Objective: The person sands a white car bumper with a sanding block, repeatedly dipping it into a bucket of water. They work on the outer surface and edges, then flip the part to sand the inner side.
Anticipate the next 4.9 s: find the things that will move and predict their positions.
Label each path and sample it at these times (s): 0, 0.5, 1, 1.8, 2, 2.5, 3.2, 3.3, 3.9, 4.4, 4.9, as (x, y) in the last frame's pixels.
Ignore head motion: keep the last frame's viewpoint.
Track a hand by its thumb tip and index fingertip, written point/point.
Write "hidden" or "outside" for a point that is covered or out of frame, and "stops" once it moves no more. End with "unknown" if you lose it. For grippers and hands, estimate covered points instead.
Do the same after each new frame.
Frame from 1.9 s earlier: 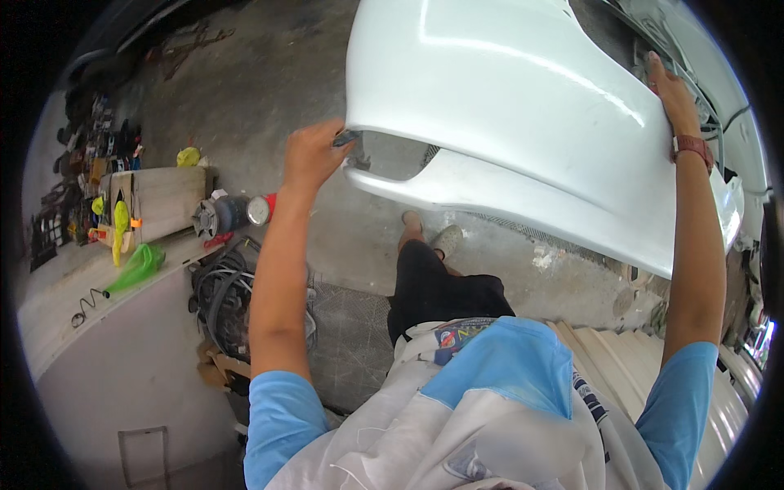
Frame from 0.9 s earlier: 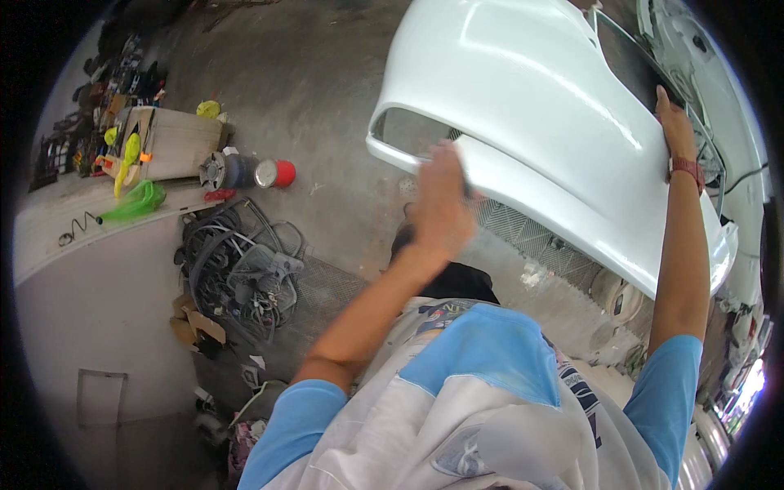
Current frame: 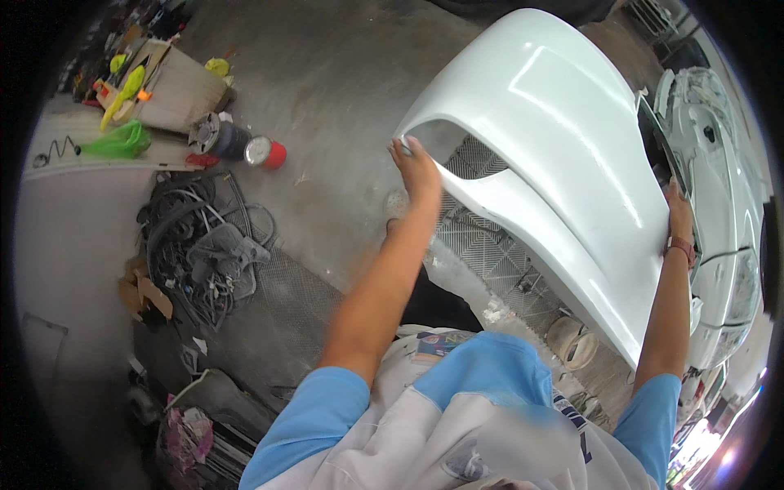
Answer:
dark gray sandpaper piece: (403, 147) (591, 167) (485, 58) (638, 137) (565, 42) (502, 39) (467, 92) (463, 94) (525, 115) (501, 99) (607, 275)
left hand: (415, 145)/(405, 145) (593, 211)/(594, 162) (500, 70)/(488, 53) (616, 140)/(628, 141) (568, 75)/(587, 66) (518, 40)/(514, 35) (482, 92)/(479, 69) (475, 94)/(476, 66) (512, 144)/(543, 112) (519, 110)/(517, 79) (580, 297)/(610, 283)
right hand: (672, 178)/(666, 200) (655, 169)/(654, 174) (650, 155)/(649, 170) (649, 167)/(645, 191) (649, 168)/(646, 192) (657, 176)/(650, 199) (649, 184)/(645, 185) (645, 172)/(640, 182) (603, 195)/(618, 186) (416, 399)/(413, 389) (506, 392)/(499, 384)

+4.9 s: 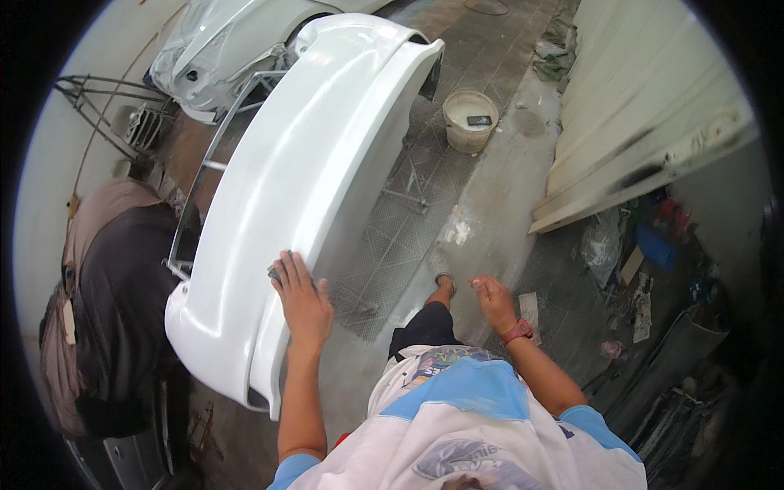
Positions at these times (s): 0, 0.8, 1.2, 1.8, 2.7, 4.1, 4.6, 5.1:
dark gray sandpaper piece: (282, 271) (387, 81) (382, 97) (388, 96) (396, 94) outside hidden hidden
white plastic bucket: (469, 120) (469, 120) (469, 120) (469, 124) (488, 121) (428, 255) (410, 282) (418, 354)
black rectangular sanding block: (478, 120) (478, 120) (478, 120) (478, 120) (499, 133) (429, 262) (417, 284) (407, 339)
left hand: (318, 280)/(291, 255) (409, 98)/(397, 77) (400, 113)/(379, 92) (379, 154)/(364, 104) (426, 108)/(406, 85) outside unknown
right hand: (477, 283)/(475, 284) (492, 148)/(495, 157) (496, 129)/(501, 137) (467, 100)/(476, 107) (499, 124)/(506, 123) (439, 217)/(444, 224) (425, 246)/(428, 253) (438, 323)/(439, 334)

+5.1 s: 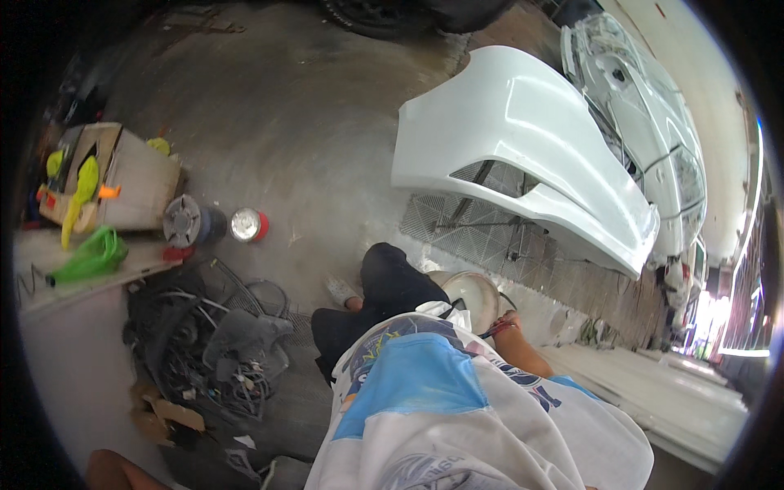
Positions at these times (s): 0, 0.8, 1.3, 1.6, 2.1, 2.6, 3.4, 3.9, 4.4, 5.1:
dark gray sandpaper piece: hidden hidden hidden (242, 34) (241, 69) (237, 66) (323, 122) (366, 154) (361, 157) (489, 124)
white plastic bucket: (469, 300) (398, 292) (350, 246) (325, 189) (340, 144) (348, 154) (358, 144) stops
black rectangular sanding block: (463, 281) (391, 289) (344, 244) (320, 180) (342, 132) (353, 150) (351, 134) (350, 124) stops
left hand: (101, 273)/(41, 224) outside unknown
right hand: (508, 311)/(505, 316) (414, 336)/(410, 335) (369, 292)/(362, 290) (338, 221)/(328, 221) (341, 154)/(334, 155) (346, 172)/(339, 173) (353, 167)/(353, 171) (358, 161)/(365, 161) (364, 161)/(374, 155) (461, 126)/(480, 117)

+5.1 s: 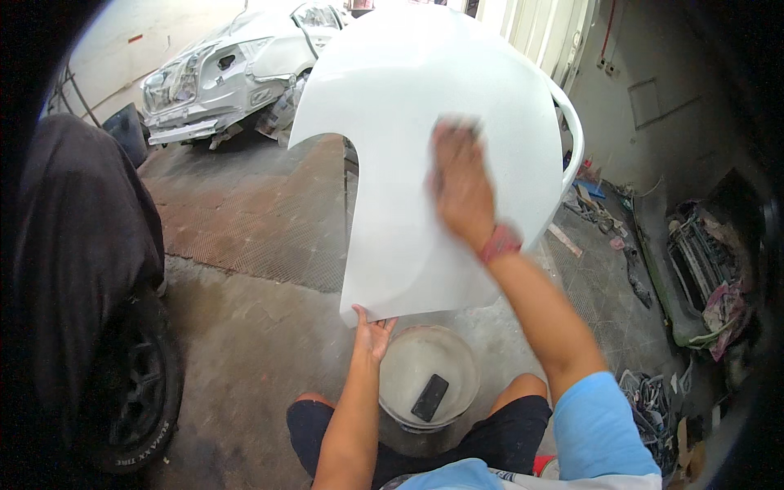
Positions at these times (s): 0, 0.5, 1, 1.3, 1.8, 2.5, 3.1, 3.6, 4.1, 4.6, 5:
dark gray sandpaper piece: (458, 132) (450, 192) (448, 185) (435, 222) hidden hidden hidden hidden hidden hidden hidden
black rectangular sanding block: (429, 397) (429, 397) (429, 397) (429, 397) (437, 375) (442, 373) stops
left hand: (350, 303)/(372, 299) (352, 308)/(372, 303) (350, 308)/(370, 303) (351, 307)/(370, 304) (379, 275)/(325, 265) (419, 210)/(330, 174) (413, 205)/(327, 175) stops
right hand: (438, 188)/(442, 146) (445, 209)/(428, 165) (452, 211)/(431, 171) (433, 257)/(419, 224) (436, 382)/(433, 371) (429, 396)/(429, 381) stops

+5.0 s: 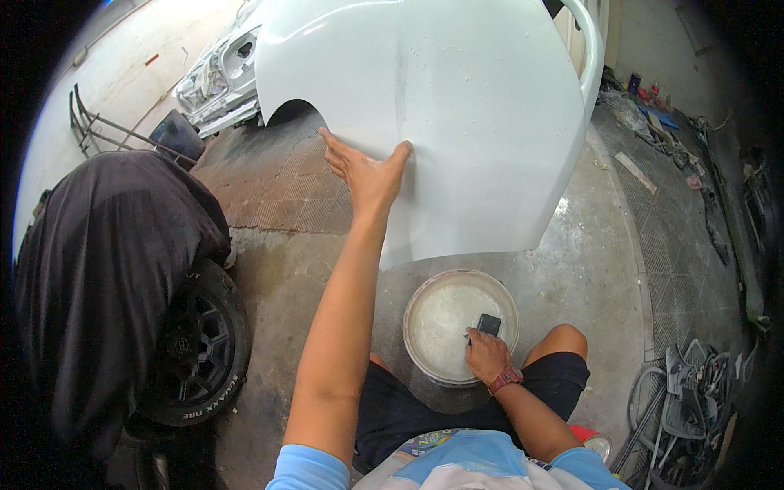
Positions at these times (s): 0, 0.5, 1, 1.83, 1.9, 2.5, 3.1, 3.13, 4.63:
black rectangular sanding block: (486, 328) (488, 328) (489, 329) (491, 335) (491, 335) (493, 329) (492, 334) (491, 335) (467, 340)
left hand: (409, 150)/(319, 134) (407, 151)/(320, 135) (410, 150)/(321, 135) (410, 153)/(320, 142) (409, 154)/(320, 143) (412, 148)/(323, 138) (407, 157)/(320, 143) (407, 159)/(320, 143) (388, 238)/(366, 233)
right hand: (469, 346)/(471, 333) (471, 347)/(471, 333) (470, 347)/(472, 333) (472, 350)/(473, 337) (471, 352)/(473, 339) (470, 348)/(473, 334) (473, 347)/(474, 337) (474, 346)/(474, 337) (493, 178)/(504, 140)

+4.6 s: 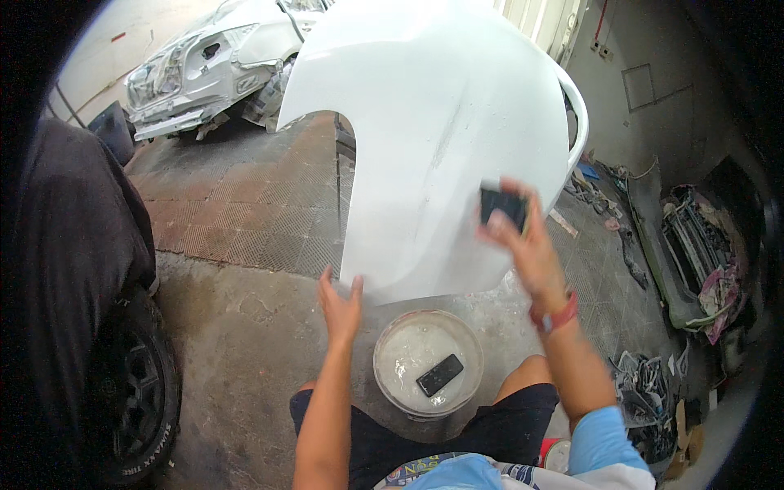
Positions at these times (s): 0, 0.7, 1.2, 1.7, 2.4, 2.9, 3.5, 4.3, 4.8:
dark gray sandpaper piece: (501, 206) (474, 100) (454, 157) (437, 213) (442, 138) (453, 79) (441, 345) (484, 151) (457, 137)
left hand: (355, 278)/(329, 272) (360, 283)/(347, 285) (359, 286)/(348, 290) stops
right hand: (494, 227)/(499, 195) (482, 136)/(460, 91) (475, 172)/(437, 136) (455, 227)/(429, 203) (458, 115)/(479, 126) (458, 79)/(486, 97) (432, 345)/(438, 325) (491, 147)/(491, 138) (445, 110)/(472, 120)

